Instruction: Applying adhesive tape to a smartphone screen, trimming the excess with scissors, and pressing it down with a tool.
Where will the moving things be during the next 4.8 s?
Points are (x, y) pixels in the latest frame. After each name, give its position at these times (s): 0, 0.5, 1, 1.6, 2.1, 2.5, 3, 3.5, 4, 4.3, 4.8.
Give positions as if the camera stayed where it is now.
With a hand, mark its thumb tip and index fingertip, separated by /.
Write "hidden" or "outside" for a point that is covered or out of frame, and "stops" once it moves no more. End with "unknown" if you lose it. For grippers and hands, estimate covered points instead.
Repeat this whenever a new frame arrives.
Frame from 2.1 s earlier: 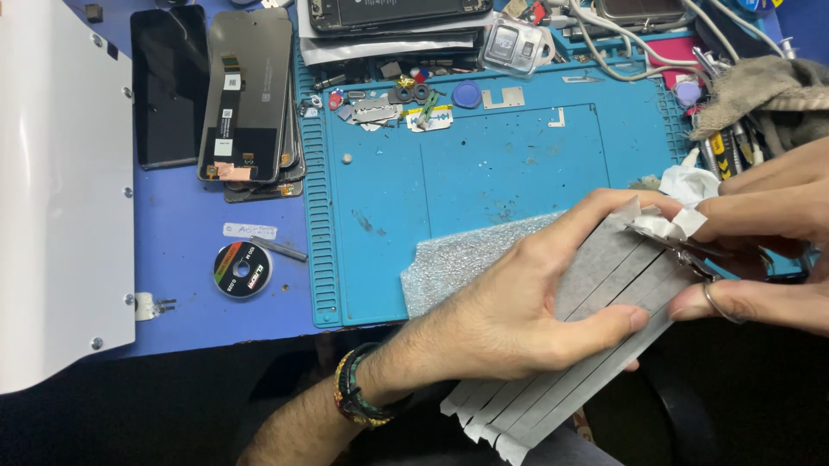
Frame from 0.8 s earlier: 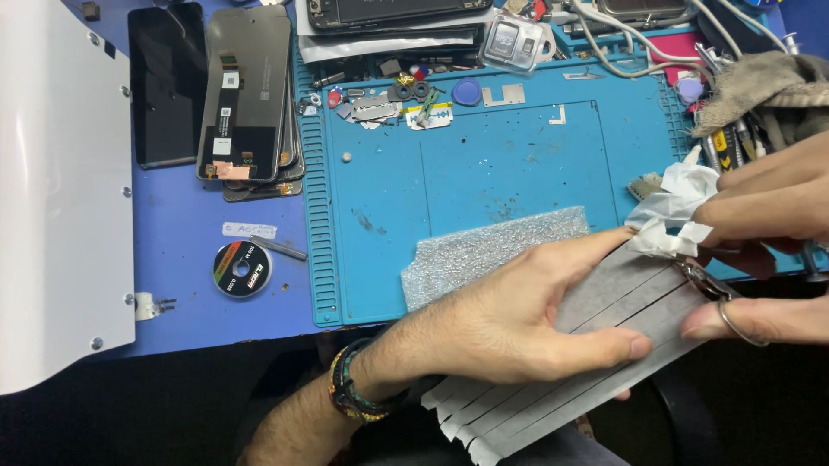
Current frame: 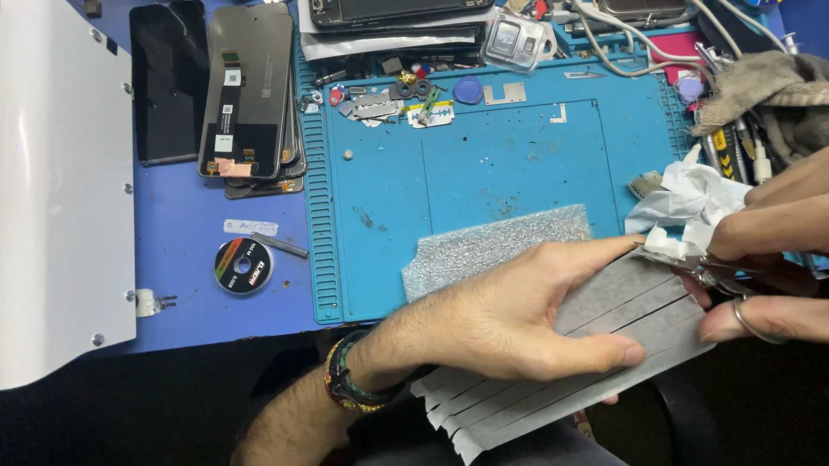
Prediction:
tape-covered phone screen: (570, 356) (547, 359) (557, 366) (559, 365) (544, 269) (537, 191) (614, 278) (621, 340) (584, 295) (592, 294) (580, 301)
small metal scissors: (706, 273) (714, 283) (721, 290) (719, 271) (787, 170) (669, 186) (743, 157) (605, 128) (772, 216) (745, 213) (712, 226)
left hand: (643, 352)/(675, 287) (616, 368)/(662, 310) (630, 375)/(673, 319) (632, 375)/(690, 324) (568, 184)/(566, 118) (507, 140)/(476, 87) (350, 213)/(540, 196) (676, 316)/(665, 250) (627, 218)/(612, 242) (633, 224)/(623, 212) (633, 201)/(587, 244)
right hand: (698, 333)/(707, 311) (711, 345)/(729, 297) (705, 343)/(756, 295) (712, 312)/(710, 268) (725, 231)/(720, 198) (627, 232)/(632, 205) (699, 187)/(687, 170) (617, 205)/(597, 182) (732, 248)/(733, 241) (651, 256)/(692, 240) (621, 270)/(672, 254)

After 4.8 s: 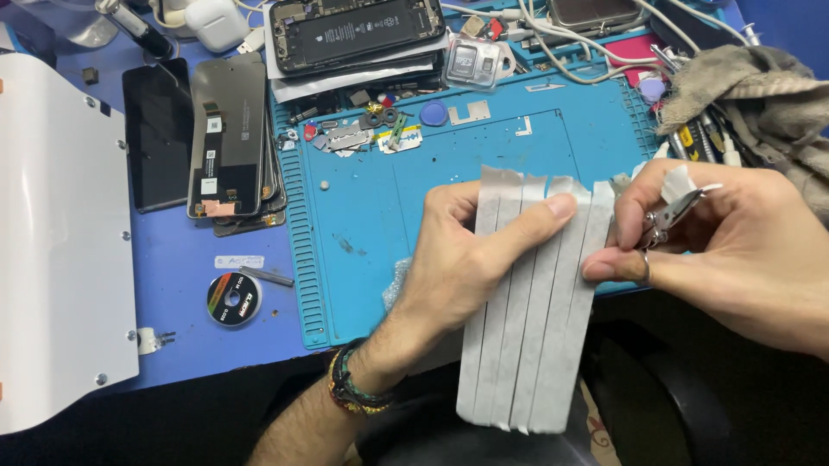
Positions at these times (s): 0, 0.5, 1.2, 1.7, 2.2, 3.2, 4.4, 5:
tape-covered phone screen: (531, 304) (514, 305) (515, 310) (513, 318) (515, 316) (508, 319) (516, 328) (516, 333)
small metal scissors: (665, 220) (652, 205) (636, 255) (634, 253) (668, 247) (668, 259) (669, 254) (655, 253)
left hand: (569, 205)/(534, 249) (556, 225)/(578, 205) (570, 245)/(553, 255) (572, 251)/(563, 251) (581, 265)/(570, 247) (584, 275)/(580, 255) (593, 278)/(580, 268) (592, 281)/(554, 276)
right hand: (585, 270)/(631, 251) (598, 270)/(613, 241) (604, 306)/(672, 264) (598, 304)/(685, 260) (651, 299)/(717, 253) (661, 345)/(698, 267) (666, 330)/(637, 268) (645, 327)/(659, 258)

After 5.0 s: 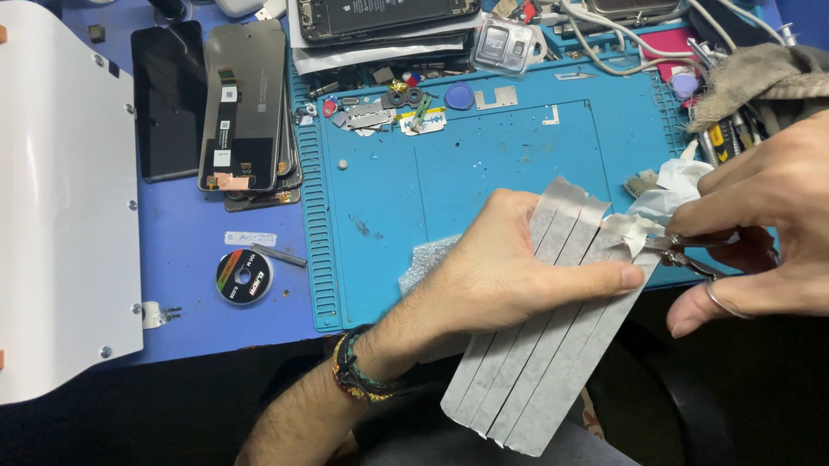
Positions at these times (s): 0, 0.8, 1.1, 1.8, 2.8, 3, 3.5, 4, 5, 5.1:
small metal scissors: (680, 251) (683, 250) (679, 252) (696, 249) (693, 187) (701, 177) (762, 190) (697, 261) (685, 273) (684, 273)
left hand: (637, 274)/(593, 267) (630, 268)/(610, 258) (634, 273)/(623, 258) (637, 283)/(605, 279) (639, 282)/(600, 278) (638, 292)/(610, 281) (629, 275)/(581, 279) (638, 291)/(633, 273) (638, 289)/(622, 279) (638, 290)/(618, 283)
right hand: (666, 325)/(683, 256) (663, 326)/(689, 260) (666, 335)/(700, 259) (706, 341)/(669, 253) (637, 246)/(634, 213) (651, 218)/(647, 196) (716, 215)/(658, 210) (700, 346)/(717, 296) (686, 386)/(728, 305) (685, 384)/(727, 303)

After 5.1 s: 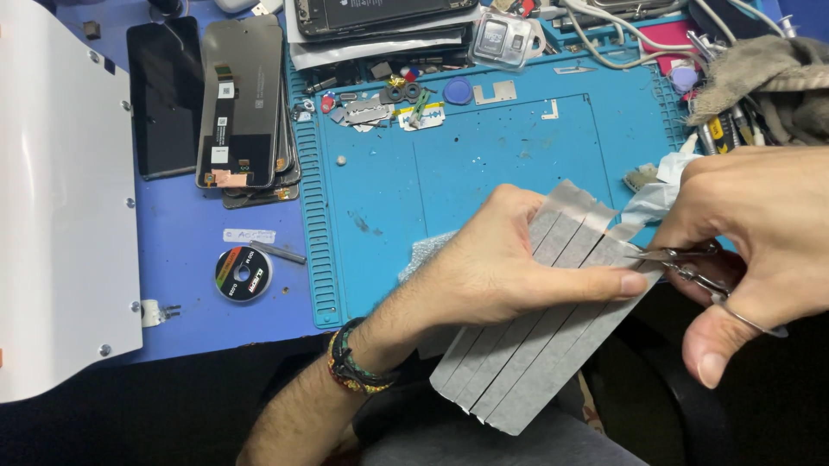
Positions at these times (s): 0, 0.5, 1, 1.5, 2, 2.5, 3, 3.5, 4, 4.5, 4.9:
small metal scissors: (684, 265) (683, 251) (679, 255) (678, 254) (693, 256) (692, 249) (685, 253) (686, 242) (683, 248) (665, 243) (668, 234)
left hand: (639, 281)/(618, 275) (640, 271)/(607, 269) (639, 270)/(615, 261) (647, 280)/(627, 267) (655, 276)/(649, 252) (656, 275)/(653, 252) (654, 277)/(643, 262) (651, 273)/(638, 255) (648, 273)/(642, 246) (654, 277)/(630, 268) (647, 272)/(609, 267)
right hand: (686, 377)/(728, 295) (671, 344)/(737, 293) (665, 360)/(742, 269) (658, 358)/(734, 266) (672, 366)/(762, 257) (666, 365)/(763, 245) (670, 354)/(747, 256) (678, 318)/(740, 258) (654, 343)/(737, 260) (646, 338)/(725, 249) (661, 321)/(726, 274)

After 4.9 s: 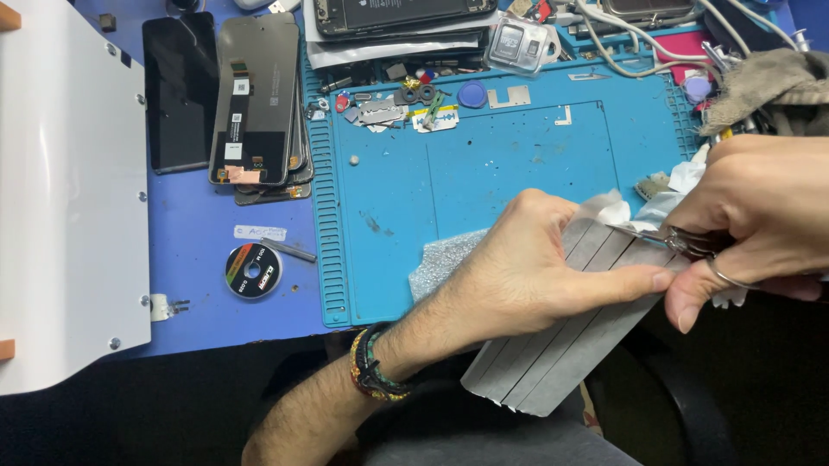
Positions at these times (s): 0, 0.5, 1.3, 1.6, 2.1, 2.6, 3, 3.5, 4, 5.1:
tape-covered phone screen: (573, 311) (575, 319) (581, 321) (578, 325) (581, 333) (582, 336) (615, 329) (594, 323) (600, 351) (510, 297)
small metal scissors: (680, 241) (689, 256) (678, 245) (682, 238) (690, 252) (753, 240) (768, 198) (750, 263) (700, 254) (818, 193)
left hand: (665, 277)/(626, 271) (672, 291)/(647, 280) (681, 289)/(641, 289) (675, 298)/(648, 286) (682, 311)/(644, 300) (688, 289)/(630, 284) (663, 247)/(646, 238) (645, 239)/(651, 244) (658, 266)/(662, 270) (452, 222)/(441, 209)
right hand: (671, 327)/(738, 281) (674, 360)/(749, 265) (670, 336)/(744, 270) (676, 327)/(750, 265) (670, 349)/(751, 260) (721, 321)/(722, 270) (698, 257)/(701, 264) (722, 345)/(757, 283) (673, 333)/(703, 281) (730, 242)/(746, 246)

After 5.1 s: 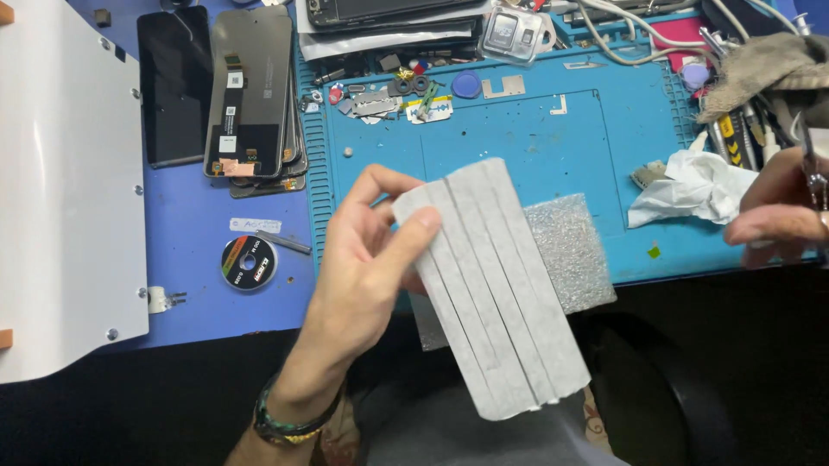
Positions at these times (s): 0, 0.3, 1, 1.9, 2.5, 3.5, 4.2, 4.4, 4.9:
tape-covered phone screen: (492, 290) (517, 258) (522, 275) (568, 290) stops
small metal scissors: (816, 184) (683, 233) (576, 192) (635, 362) (593, 302) (694, 296) (734, 253) outside (789, 175)
left hand: (436, 216)/(427, 203) (435, 249)/(407, 236) (487, 360)/(426, 248) (492, 362)/(512, 327) (567, 301)/(614, 274) (616, 317)/(647, 319) (539, 270)/(550, 264) (525, 299)/(547, 305) (579, 231)/(603, 206)
right hand: (727, 235)/(743, 239) (622, 276)/(609, 216) (548, 222)/(546, 198) (594, 412)/(528, 326) (596, 328)/(618, 270) (685, 335)/(641, 259) (770, 249)/(789, 208) outside (794, 215)/(808, 210)

